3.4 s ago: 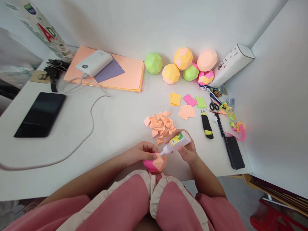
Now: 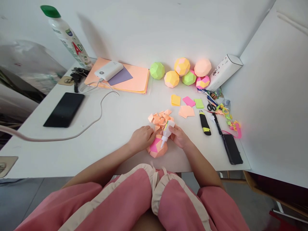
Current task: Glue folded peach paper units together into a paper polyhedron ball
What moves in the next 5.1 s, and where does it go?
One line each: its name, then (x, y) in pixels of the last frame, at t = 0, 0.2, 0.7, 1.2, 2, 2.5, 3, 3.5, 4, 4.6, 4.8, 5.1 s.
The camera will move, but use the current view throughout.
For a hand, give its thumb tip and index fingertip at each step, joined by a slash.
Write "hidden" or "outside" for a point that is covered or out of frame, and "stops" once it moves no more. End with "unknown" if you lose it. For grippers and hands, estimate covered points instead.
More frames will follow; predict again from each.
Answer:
peach and pink paper ball: (157, 147) (157, 147) (157, 148) (163, 124) (159, 139) (158, 140) (158, 140) (159, 145) stops
small white glue bottle: (167, 132) (168, 131) (168, 133) (184, 131) (172, 137) (170, 136) (171, 135) (180, 129) (176, 134) stops
left hand: (155, 132)/(151, 140) (149, 131)/(142, 138) (155, 135)/(150, 141) (154, 127)/(159, 127) (159, 140)/(160, 134) (160, 140)/(159, 135) (161, 140)/(157, 141) stops
right hand: (169, 126)/(165, 130) (170, 125)/(166, 129) (169, 127)/(164, 130) (190, 131)/(182, 124) (176, 130)/(168, 132) (173, 130)/(167, 134) (172, 128)/(167, 133) (182, 131)/(179, 125) (174, 141)/(176, 130) stops

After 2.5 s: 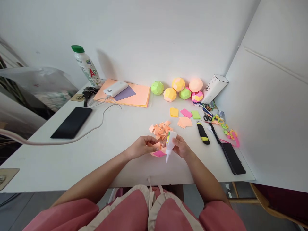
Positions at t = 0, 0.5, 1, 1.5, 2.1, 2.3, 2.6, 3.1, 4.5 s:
peach and pink paper ball: (158, 151) (158, 150) (159, 156) (159, 157) (159, 158) stops
small white glue bottle: (170, 144) (171, 143) (179, 136) (176, 141) stops
left hand: (160, 149)/(159, 145) (161, 148)/(158, 150) stops
right hand: (172, 138)/(167, 142) (172, 136)/(167, 142) (181, 138)/(178, 133) (174, 147)/(175, 138) (173, 148)/(176, 139) (173, 148)/(176, 140) (173, 148)/(176, 138) (174, 147)/(176, 138) (173, 145)/(176, 136)

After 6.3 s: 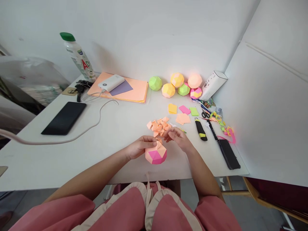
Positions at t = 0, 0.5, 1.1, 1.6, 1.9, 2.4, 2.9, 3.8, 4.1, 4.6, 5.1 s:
peach and pink paper ball: (156, 153) (156, 153) (154, 153) (154, 153) (154, 152) (154, 152) (154, 154) (157, 153) (155, 148) (155, 145) (160, 133)
left hand: (158, 144)/(156, 147) (159, 144)/(156, 148) (158, 143)/(157, 145) (159, 143)/(157, 145) (159, 143)/(157, 144) (158, 143)/(157, 145) (159, 147)/(158, 150) (158, 147)/(151, 151) (153, 132)/(157, 140) (153, 129)/(157, 133) (149, 130)/(150, 124)
right hand: (168, 133)/(167, 135) (162, 146)/(160, 143) (162, 146)/(162, 144) (163, 146)/(162, 143) (163, 146)/(163, 143) (163, 146)/(163, 144) (162, 146)/(162, 144) (160, 145)/(161, 148) (162, 145)/(164, 147) (162, 144)/(163, 145) (165, 135)/(166, 137)

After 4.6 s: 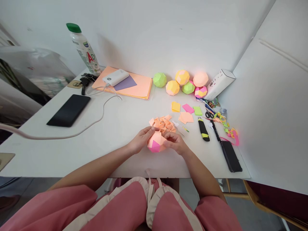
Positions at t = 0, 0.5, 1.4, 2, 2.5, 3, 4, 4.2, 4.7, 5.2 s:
peach and pink paper ball: (157, 142) (163, 131) (161, 150) (160, 148) (158, 153) (159, 154) (159, 154) (158, 154) (158, 154) (159, 150)
small white glue bottle: (182, 128) (182, 128) (182, 128) (186, 123) (178, 136) (178, 138) (177, 140) (178, 140) (177, 139) (179, 135)
left hand: (156, 127)/(159, 131) (152, 127)/(153, 121) (163, 146)/(157, 148) (162, 144)/(156, 147) (162, 149)/(155, 151) (161, 148)/(155, 151) (160, 152)/(154, 152) (161, 152)/(154, 152) (161, 151)/(154, 152) (157, 149)/(152, 150)
right hand: (164, 142)/(165, 143) (168, 133)/(168, 136) (169, 133)/(169, 136) (183, 125)/(187, 120) (181, 134)/(177, 131) (181, 140)/(177, 134) (179, 145)/(178, 136) (179, 145)/(177, 136) (179, 144)/(177, 137) (188, 128)/(178, 132)

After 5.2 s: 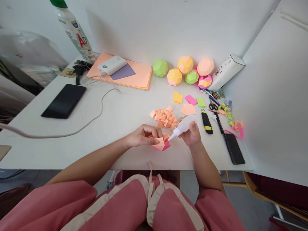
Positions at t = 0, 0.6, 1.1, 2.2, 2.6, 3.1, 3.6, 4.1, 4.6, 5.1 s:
peach and pink paper ball: (161, 143) (160, 144) (156, 154) (156, 149) (155, 148) (156, 148) (155, 148) (156, 148) (156, 144) (157, 143)
small white glue bottle: (183, 126) (190, 115) (176, 122) (174, 127) (172, 129) (171, 130) (171, 129) (169, 131) (176, 126) (176, 123)
left hand: (159, 142)/(153, 143) (160, 140)/(154, 142) (158, 152)/(152, 150) (159, 146)/(155, 145) (158, 144)/(153, 145) (158, 145)/(153, 145) (159, 144)/(153, 144) (158, 144)/(154, 145) (159, 142)/(153, 142) (160, 139)/(153, 140)
right hand: (193, 120)/(182, 125) (191, 116)/(191, 114) (177, 125)/(176, 117) (172, 126)/(170, 124) (170, 129)/(168, 126) (168, 131)/(167, 129) (169, 129)/(167, 126) (167, 132)/(165, 129) (177, 123)/(172, 121) (178, 120)/(173, 119)

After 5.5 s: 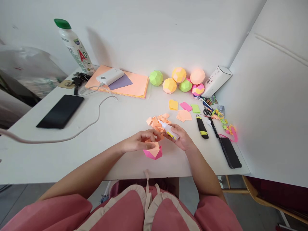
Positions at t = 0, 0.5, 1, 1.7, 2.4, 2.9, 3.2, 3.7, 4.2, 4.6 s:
small white glue bottle: (170, 131) (179, 123) (180, 126) (182, 135) (182, 136) (181, 136) (181, 135) (182, 133) (183, 133) (190, 119)
left hand: (157, 146)/(150, 147) (154, 143)/(150, 145) (153, 142)/(151, 144) (156, 148)/(154, 150) (156, 145)/(152, 148) (156, 145)/(152, 148) (156, 145)/(152, 147) (156, 144)/(152, 147) (154, 143)/(151, 146) (150, 142)/(146, 145)
right hand: (170, 127)/(167, 127) (177, 129)/(180, 121) (179, 132)/(182, 123) (179, 140)/(182, 131) (178, 142)/(180, 132) (177, 142)/(180, 132) (177, 140)/(180, 131) (180, 137)/(182, 129) (181, 136)/(183, 128) (191, 121)/(193, 122)

